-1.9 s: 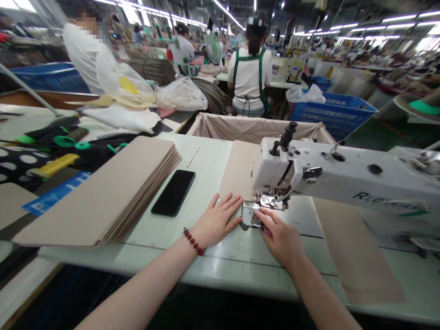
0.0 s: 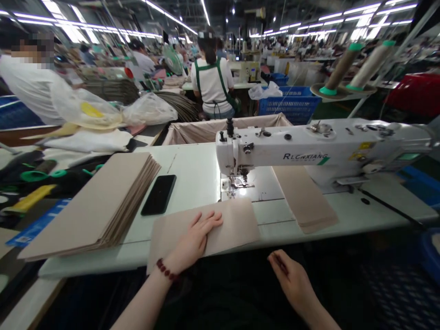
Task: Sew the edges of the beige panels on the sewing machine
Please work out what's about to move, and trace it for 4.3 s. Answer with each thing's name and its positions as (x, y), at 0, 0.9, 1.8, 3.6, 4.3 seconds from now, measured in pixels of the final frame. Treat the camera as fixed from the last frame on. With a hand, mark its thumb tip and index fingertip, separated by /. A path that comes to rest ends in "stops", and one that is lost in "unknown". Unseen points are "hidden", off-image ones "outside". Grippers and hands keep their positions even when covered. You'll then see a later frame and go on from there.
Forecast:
beige fabric panel: (205, 233) (212, 230) (216, 226) (296, 198) (298, 196)
beige fabric panel: (96, 202) (96, 202) (96, 202) hidden (221, 230)
small thread snips: (280, 264) (273, 250) (275, 253) (294, 239) (237, 226)
left hand: (203, 233)/(222, 224) (260, 247)/(262, 242) (261, 246)/(263, 249) unknown
right hand: (273, 263)/(268, 262) (275, 257)/(276, 259) (276, 259)/(275, 260) (293, 243)/(285, 232) (245, 227)/(234, 213)

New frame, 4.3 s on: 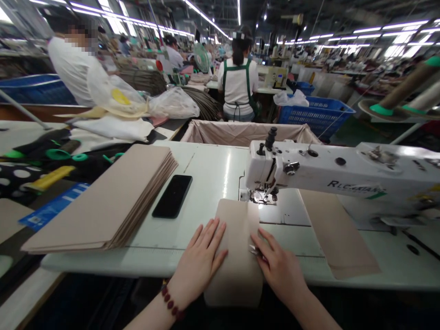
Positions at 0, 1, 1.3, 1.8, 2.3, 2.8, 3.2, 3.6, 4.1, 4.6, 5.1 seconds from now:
beige fabric panel: (235, 249) (232, 252) (232, 251) (232, 247) (230, 235) (233, 213) (232, 199) (232, 187) (232, 176) (232, 172) (232, 172)
small thread snips: (256, 251) (256, 242) stops
left hand: (224, 250)/(227, 225) (236, 234)/(241, 210) (236, 234)/(241, 210) (235, 231)/(240, 210) (235, 231)/(241, 213) (235, 232)/(242, 214) (236, 236)/(244, 217) (240, 239)/(248, 219) (244, 222)/(248, 203) (244, 214)/(247, 197) unknown
right hand: (266, 254)/(254, 234) (263, 243)/(251, 223) (262, 243)/(251, 222) (262, 242)/(251, 222) (262, 242)/(251, 223) (262, 242)/(252, 223) (263, 243)/(252, 223) stops

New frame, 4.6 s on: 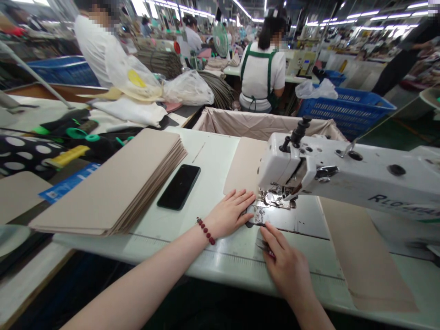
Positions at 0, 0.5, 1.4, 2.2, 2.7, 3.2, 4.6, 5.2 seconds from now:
beige fabric panel: (244, 167) (244, 167) (245, 167) (197, 258) (223, 264) (222, 262) (367, 244) (364, 251)
beige fabric panel: (115, 179) (115, 179) (115, 179) (115, 179) (115, 179) (115, 179) hidden (253, 294)
small thread snips: (266, 248) (265, 248) (264, 246) (294, 275) (300, 310) (313, 308) (365, 292) outside
right hand: (272, 249)/(262, 230) (271, 249)/(262, 231) (269, 248)/(261, 230) (290, 276)/(285, 268) (302, 324)/(300, 322) (312, 319)/(306, 314) (378, 307)/(362, 280) outside/(233, 327)

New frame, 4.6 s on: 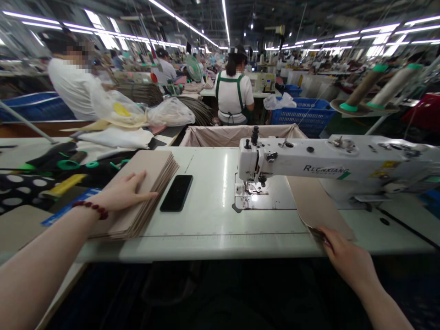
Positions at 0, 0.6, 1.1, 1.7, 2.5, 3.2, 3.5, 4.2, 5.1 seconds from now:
beige fabric panel: hidden (246, 256) (225, 253) (229, 239) (229, 233) (228, 216) (230, 205) (228, 185) (227, 167)
small thread snips: (321, 237) (243, 279) (248, 207) (250, 209) stops
right hand: (328, 242)/(319, 230) (242, 284)/(232, 273) (253, 209)/(243, 196) (255, 211)/(246, 198) stops

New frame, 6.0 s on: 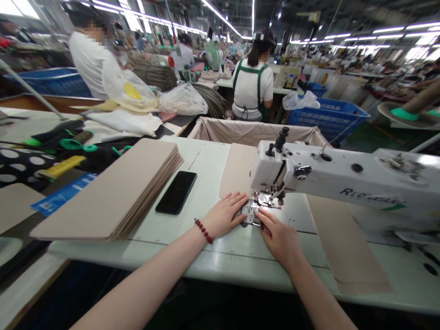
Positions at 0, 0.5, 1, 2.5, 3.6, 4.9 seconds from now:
beige fabric panel: (239, 171) (226, 206) (210, 257) (342, 237) (344, 241) (344, 241)
beige fabric panel: (113, 188) (113, 188) (113, 188) (105, 176) (259, 286) (230, 260)
small thread snips: (262, 226) (259, 224) (306, 291) (343, 274) hidden (259, 221)
left hand: (247, 216)/(250, 198) (234, 201)/(233, 192) (217, 247)/(238, 235) (99, 153)/(99, 155) (274, 292)/(282, 257) (241, 230)/(246, 208)
right hand: (265, 227)/(256, 213) (265, 228)/(257, 214) (299, 294)/(297, 299) (349, 283)/(341, 264) outside (265, 225)/(255, 209)

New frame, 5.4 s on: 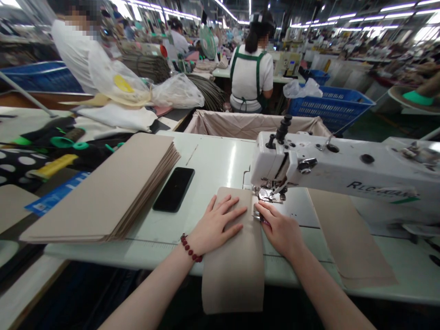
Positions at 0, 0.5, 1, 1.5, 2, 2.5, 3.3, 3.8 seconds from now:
beige fabric panel: (234, 246) (233, 234) (235, 211) (236, 191) (237, 179) (238, 167) stops
left hand: (240, 226)/(247, 209) (240, 225)/(247, 210) (240, 226)/(248, 211) (240, 227)/(247, 211) (243, 228)/(250, 209) (245, 213)/(249, 196) stops

